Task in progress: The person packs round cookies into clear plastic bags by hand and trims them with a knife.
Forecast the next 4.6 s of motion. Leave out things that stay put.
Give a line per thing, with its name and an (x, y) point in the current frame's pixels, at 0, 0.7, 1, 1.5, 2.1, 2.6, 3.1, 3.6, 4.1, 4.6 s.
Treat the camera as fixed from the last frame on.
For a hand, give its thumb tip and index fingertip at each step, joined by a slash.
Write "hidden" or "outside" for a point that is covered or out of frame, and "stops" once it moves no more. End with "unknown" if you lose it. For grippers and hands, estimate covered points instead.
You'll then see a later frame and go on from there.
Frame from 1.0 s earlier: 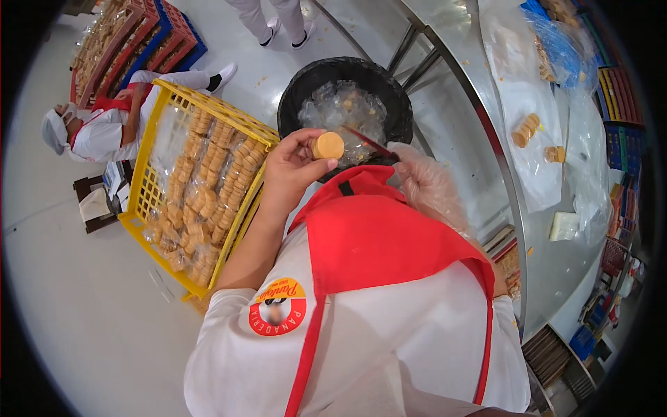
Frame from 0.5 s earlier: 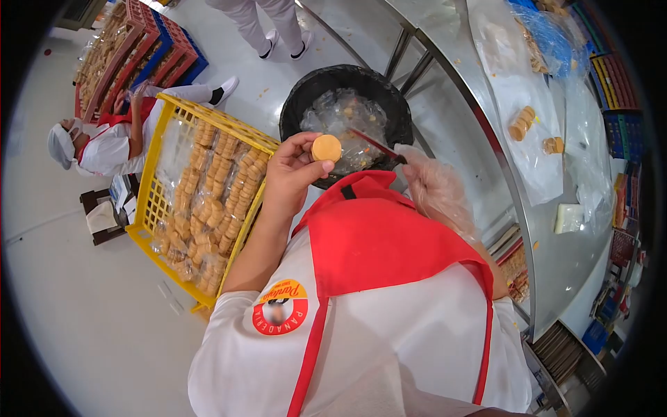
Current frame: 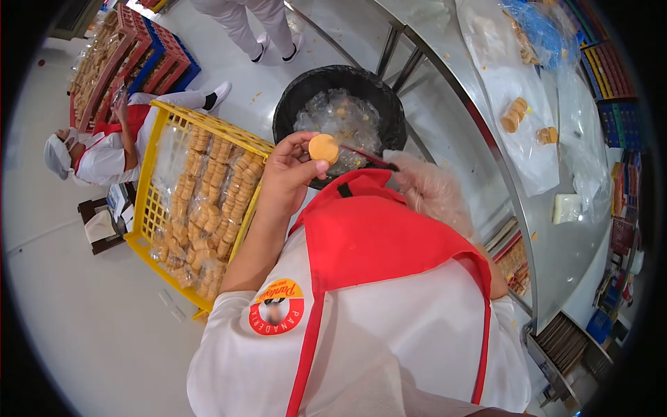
short stack of round cookies: (323, 149) (331, 158) (335, 157) (344, 125) (356, 148) (334, 136) (343, 142) (350, 151) (357, 150) (380, 147)
black-handled knife: (377, 161) (379, 163) (368, 173) (360, 95) (342, 112) (387, 137) (401, 142) (405, 143) (408, 142) (433, 139)
left hand: (323, 164)/(316, 135) (331, 174)/(323, 142) (335, 175)/(327, 144) (355, 142)/(335, 115) (349, 157)/(340, 128) (330, 143)/(319, 126) (339, 149)/(330, 131) (343, 157)/(337, 137) (353, 158)/(346, 136) (375, 152)/(372, 131)
right hand: (401, 172)/(389, 161) (400, 174)/(389, 161) (401, 174)/(391, 161) (360, 118)/(353, 118) (363, 136)/(358, 121) (403, 164)/(397, 150) (412, 165)/(407, 153) (418, 170)/(417, 155) (426, 172)/(417, 159) (443, 172)/(447, 154)

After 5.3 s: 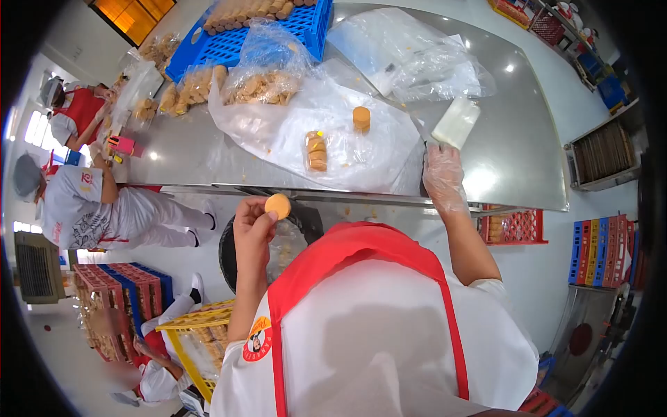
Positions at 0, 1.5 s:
short stack of round cookies: (277, 206) (379, 127)
left hand: (273, 212)/(268, 201) (334, 267)/(332, 271)
right hand: (428, 157)/(431, 144) (382, 124)/(375, 119)

